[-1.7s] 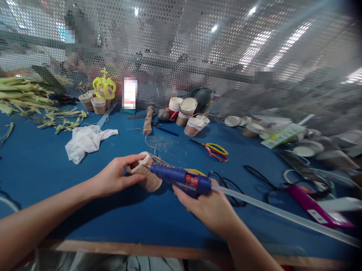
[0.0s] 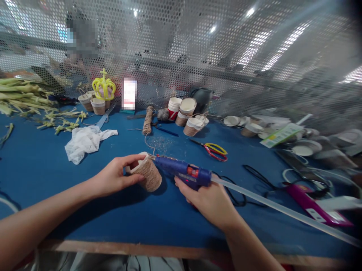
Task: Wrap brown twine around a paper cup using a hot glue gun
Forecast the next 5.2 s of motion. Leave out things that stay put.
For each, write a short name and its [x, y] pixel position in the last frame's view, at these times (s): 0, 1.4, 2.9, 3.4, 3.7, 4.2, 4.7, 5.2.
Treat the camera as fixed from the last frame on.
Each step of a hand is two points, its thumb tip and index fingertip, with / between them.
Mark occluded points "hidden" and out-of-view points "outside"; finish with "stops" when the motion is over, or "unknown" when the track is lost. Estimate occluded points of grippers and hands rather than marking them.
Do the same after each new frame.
twine-wrapped paper cup: [148, 173] [143, 171] [143, 191] [141, 192] [141, 195] [141, 198] [139, 188] [138, 187]
blue hot glue gun: [186, 172] [181, 149] stops
left hand: [145, 176]/[147, 156] [141, 174]/[147, 161] [142, 183]/[139, 184] [141, 186]/[137, 185] [140, 188]/[137, 187] [139, 189]/[134, 188] [142, 182]/[138, 182] [142, 179]/[135, 179]
right hand: [178, 182]/[172, 185] [152, 159]/[152, 154] [160, 171]/[163, 180] [158, 171]/[162, 179] [157, 172]/[160, 181] [155, 175]/[151, 175] [153, 173]/[153, 179] [152, 172]/[151, 179]

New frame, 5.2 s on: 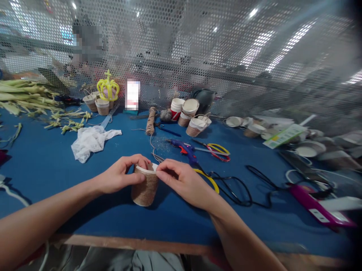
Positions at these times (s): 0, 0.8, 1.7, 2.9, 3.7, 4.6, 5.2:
twine-wrapped paper cup: [144, 185] [142, 186] [142, 187] [142, 187] [146, 184] [143, 158] [141, 162]
left hand: [148, 177]/[141, 177] [146, 178]/[142, 176] [146, 178]/[140, 178] [143, 176]/[140, 178] [151, 182]/[148, 180] [141, 156]/[138, 161] [139, 165]/[134, 170]
right hand: [157, 171]/[157, 177] [157, 172]/[156, 178] [155, 173]/[155, 179] [157, 172]/[155, 178] [157, 172]/[153, 177] [157, 183]/[156, 189] [188, 150]/[190, 153]

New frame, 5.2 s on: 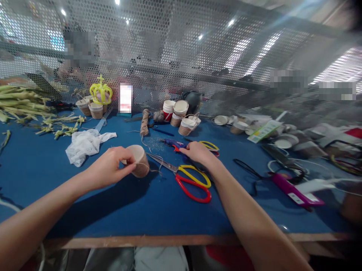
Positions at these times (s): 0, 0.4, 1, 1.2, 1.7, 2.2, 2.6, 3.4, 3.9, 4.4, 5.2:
blue hot glue gun: [178, 146] [180, 134] [176, 161] [175, 162] [173, 164] [172, 164] [172, 166] [174, 163] stops
left hand: [136, 163]/[132, 168] [138, 163]/[135, 168] [138, 159]/[135, 164] [137, 160]/[135, 164] [137, 160]/[140, 151] stops
right hand: [181, 148]/[183, 151] [179, 144]/[179, 144] [167, 169]/[169, 179] [166, 170]/[167, 178] [170, 174]/[161, 175] [165, 171]/[163, 174] [165, 174]/[162, 174] [174, 170]/[162, 169] [176, 169]/[163, 169] stops

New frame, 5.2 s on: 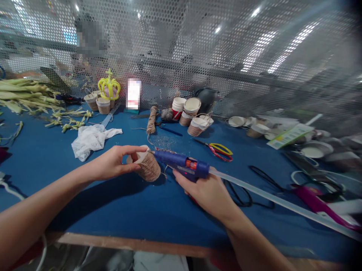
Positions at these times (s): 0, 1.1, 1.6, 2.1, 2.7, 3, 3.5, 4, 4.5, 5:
blue hot glue gun: [184, 165] [184, 166] [184, 162] [185, 165] [185, 166] [185, 166] [187, 164] [196, 142] [188, 148] [188, 149]
right hand: [183, 174]/[170, 173] [183, 174]/[171, 176] [183, 173]/[170, 170] [184, 175]/[170, 174] [179, 175]/[169, 179] [175, 177]/[172, 184] [178, 176]/[173, 176] [189, 147]/[190, 152] [186, 150]/[188, 148] [176, 152]/[180, 154]

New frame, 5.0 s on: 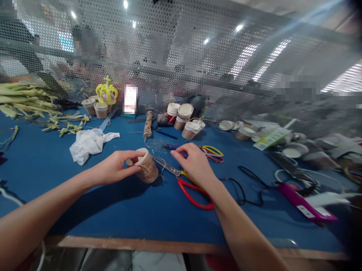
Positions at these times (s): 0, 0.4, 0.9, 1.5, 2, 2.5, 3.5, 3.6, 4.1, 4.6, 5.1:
twine-wrapped paper cup: [145, 166] [146, 165] [148, 179] [149, 185] [151, 190] [151, 186] [149, 186] [149, 186] [148, 186] [148, 183] [148, 182]
left hand: [140, 166]/[147, 155] [142, 167]/[149, 158] [145, 171]/[148, 171] [143, 175]/[145, 172] [143, 175]/[143, 173] [147, 183]/[148, 176] [150, 177]/[144, 181] [150, 177]/[143, 180] [152, 176]/[149, 180] [149, 174]/[144, 181] [148, 173]/[143, 180]
right hand: [172, 154]/[175, 156] [154, 165]/[154, 170] [163, 161]/[165, 170] [163, 162]/[168, 173] [165, 163]/[166, 172] [161, 167]/[164, 176] [159, 167]/[162, 176] [159, 167]/[162, 176] [157, 170]/[162, 180] [160, 167]/[160, 176] [157, 174]/[158, 176]

